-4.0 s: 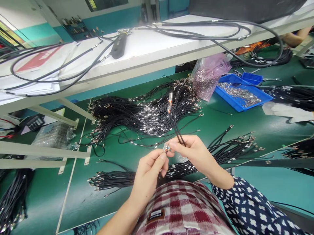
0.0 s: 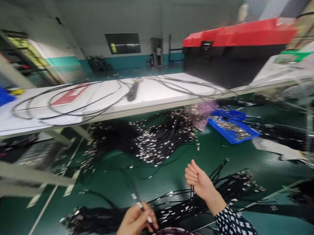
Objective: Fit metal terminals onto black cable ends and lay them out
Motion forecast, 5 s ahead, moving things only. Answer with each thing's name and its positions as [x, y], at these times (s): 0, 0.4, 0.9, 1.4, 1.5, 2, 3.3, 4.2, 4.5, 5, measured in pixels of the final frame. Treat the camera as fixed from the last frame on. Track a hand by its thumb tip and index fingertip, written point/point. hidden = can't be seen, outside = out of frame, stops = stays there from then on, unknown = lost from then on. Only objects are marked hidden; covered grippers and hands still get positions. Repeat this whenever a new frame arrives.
pair of black cables with metal ends: [192, 206] [170, 201] [147, 182] [166, 182] [168, 185] [173, 190] [166, 187] [170, 190] [167, 194] [165, 192]
left hand: [156, 213]/[155, 222] outside [122, 147]/[134, 148] [159, 195]/[166, 202] [162, 201]/[169, 207] [160, 205]/[169, 202] [162, 188]/[166, 197] [162, 199]/[159, 206] [163, 194]/[161, 208] [157, 196]/[156, 209]
right hand: [190, 160]/[193, 173] [149, 164]/[147, 169] [156, 192]/[149, 185] [172, 155]/[166, 150] [170, 153]/[163, 150] [160, 173]/[156, 173] [162, 176]/[151, 181] [163, 173]/[172, 187] [158, 184]/[167, 196] [158, 183]/[161, 195]

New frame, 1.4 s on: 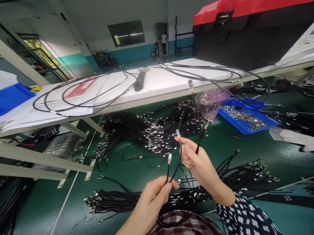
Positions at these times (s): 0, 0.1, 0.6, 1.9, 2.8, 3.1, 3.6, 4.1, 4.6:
pair of black cables with metal ends: [178, 170] [180, 173] [185, 178] [178, 175] [182, 178] [179, 181] [177, 179] [159, 177] [163, 187]
left hand: [171, 182]/[177, 189] [174, 188]/[180, 193] [173, 190]/[181, 188] [174, 175]/[178, 184] [174, 186]/[171, 192] [175, 181]/[174, 194] [169, 183]/[168, 194] [146, 152]/[154, 154] [149, 158]/[151, 168]
right hand: [183, 144]/[176, 140] [181, 142]/[173, 140] [171, 161]/[167, 162] [174, 164]/[163, 168] [175, 161]/[184, 175] [170, 171]/[179, 183] [170, 170]/[173, 182] [161, 197]/[163, 222] [176, 199]/[156, 231]

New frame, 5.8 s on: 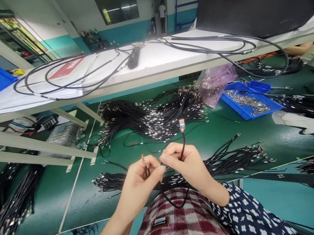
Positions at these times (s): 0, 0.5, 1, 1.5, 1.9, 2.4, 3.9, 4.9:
pair of black cables with metal ends: [174, 196] [175, 197] [176, 197] [172, 191] [172, 197] [172, 200] [173, 194] [160, 167]
left hand: [164, 166]/[158, 177] [166, 168]/[162, 177] [162, 172]/[166, 158] [153, 158]/[152, 150] [159, 165]/[160, 160] [161, 172]/[166, 160] [163, 158]/[164, 163] [159, 153]/[164, 153]
right hand: [160, 158]/[165, 163] [165, 148]/[172, 161] [166, 147]/[173, 160] [177, 143]/[172, 154] [170, 148]/[170, 157] [166, 149]/[172, 158] [166, 151]/[172, 161] [166, 160]/[162, 172]

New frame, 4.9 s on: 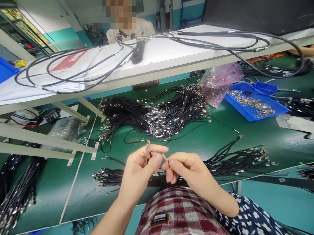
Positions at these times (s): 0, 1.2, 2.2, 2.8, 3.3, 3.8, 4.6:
pair of black cables with metal ends: [162, 166] [168, 174] [172, 198] stops
left hand: [162, 152]/[166, 152] [165, 155]/[171, 154] [170, 158]/[173, 168] [172, 163]/[171, 165] [170, 161]/[169, 163] [171, 161]/[171, 167] [167, 157]/[163, 164]
right hand: [168, 160]/[164, 171] [184, 143]/[181, 150] [171, 153]/[174, 162] [170, 153]/[172, 155] [174, 148]/[173, 154] [170, 153]/[173, 160] [170, 153]/[174, 154]

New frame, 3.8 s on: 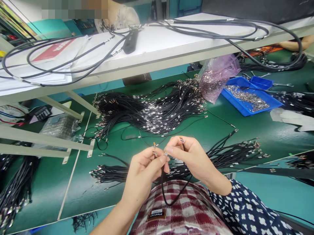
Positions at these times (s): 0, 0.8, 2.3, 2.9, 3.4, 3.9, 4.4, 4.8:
pair of black cables with metal ends: [168, 195] [168, 192] [166, 191] [155, 153] [166, 155] hidden hidden hidden
left hand: [167, 156]/[167, 162] [162, 152]/[159, 159] [166, 149]/[168, 155] [120, 138]/[128, 141] [74, 142]/[85, 140] unknown
right hand: [165, 148]/[169, 155] [166, 148]/[170, 149] [163, 155]/[164, 167] [197, 136]/[195, 133] [241, 106]/[234, 114] unknown

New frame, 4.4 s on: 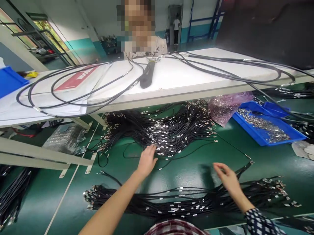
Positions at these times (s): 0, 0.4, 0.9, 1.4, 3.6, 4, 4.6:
pair of black cables with metal ends: hidden hidden hidden [164, 143] [186, 180] [166, 194] [191, 195]
left hand: [156, 156]/[156, 147] [162, 149]/[161, 145] [159, 151]/[158, 146] [165, 146]/[163, 146] [124, 164]/[129, 165] [166, 209]/[172, 227] [186, 213]/[189, 221]
right hand: [214, 166]/[214, 166] [189, 177]/[187, 180] [181, 182]/[181, 185] [187, 180]/[184, 182] unknown

